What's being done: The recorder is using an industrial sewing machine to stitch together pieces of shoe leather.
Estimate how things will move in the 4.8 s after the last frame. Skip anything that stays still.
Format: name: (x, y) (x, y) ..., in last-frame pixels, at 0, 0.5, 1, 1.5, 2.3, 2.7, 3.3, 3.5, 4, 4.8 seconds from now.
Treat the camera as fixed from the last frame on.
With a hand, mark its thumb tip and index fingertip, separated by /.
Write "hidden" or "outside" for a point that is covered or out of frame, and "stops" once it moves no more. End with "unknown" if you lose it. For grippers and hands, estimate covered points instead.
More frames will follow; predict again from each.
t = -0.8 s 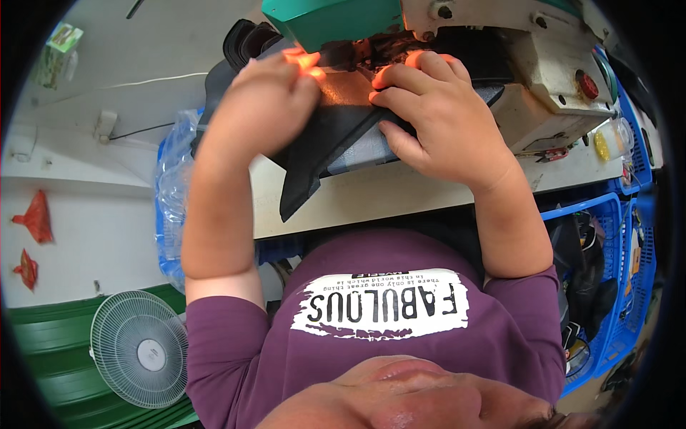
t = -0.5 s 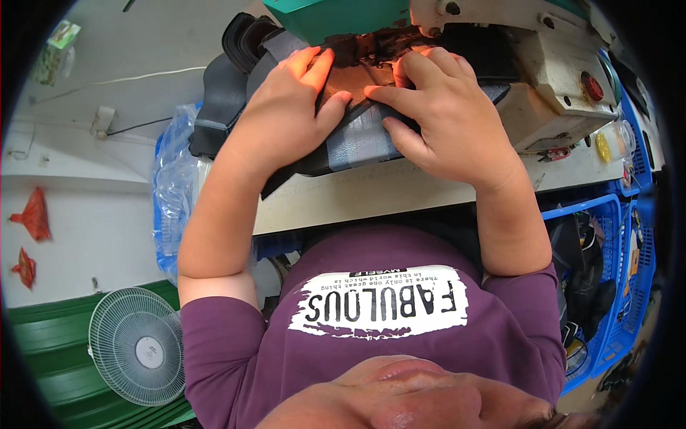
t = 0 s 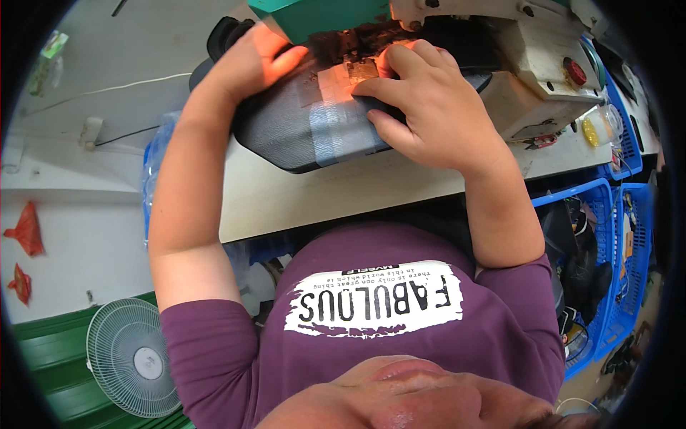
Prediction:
dark leather shoe piece: (300, 59) (295, 132) (331, 111) (323, 90) (319, 77) (305, 57) (313, 74) (314, 73) (312, 67) (262, 77)
left hand: (296, 55)/(303, 33) (275, 152)/(269, 116) (331, 129)/(333, 96) (334, 108)/(332, 75) (325, 92)/(304, 46) (322, 66)/(314, 38) (333, 83)/(307, 47) (326, 91)/(318, 39) (309, 79)/(316, 37) (226, 131)/(231, 105)
right hand: (380, 110)/(369, 91) (369, 149)/(367, 100) (396, 171)/(367, 156) (403, 150)/(372, 136) (386, 103)/(353, 90) (377, 97)/(355, 77) (370, 99)/(356, 77) (373, 102)/(355, 82) (374, 107)/(363, 94) (381, 87)/(365, 73)

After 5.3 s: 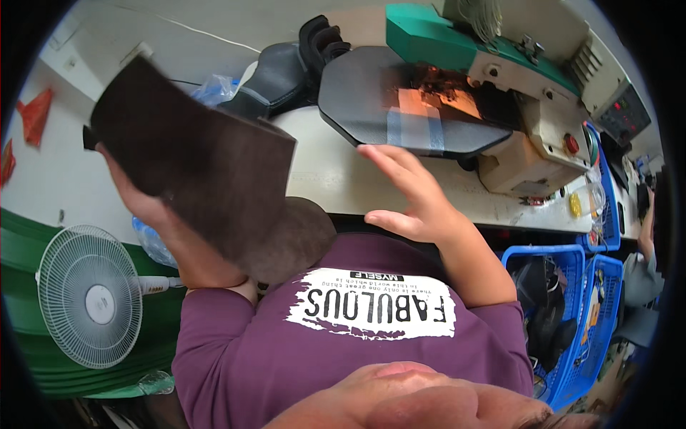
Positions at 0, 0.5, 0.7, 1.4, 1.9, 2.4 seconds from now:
dark leather shoe piece: (214, 172) (365, 186) (511, 237) (528, 307) (524, 296) (514, 303)
left hand: (109, 155)/(123, 118) (158, 101)/(189, 59) (374, 191)/(393, 169) (380, 214)/(388, 212) (362, 196)/(373, 197) (361, 195)/(372, 195)
right hand: (369, 222)/(364, 152) (476, 235)/(469, 168) (594, 338)/(593, 328) (531, 286)/(531, 289) (505, 268)/(508, 261) (529, 297)/(546, 292)

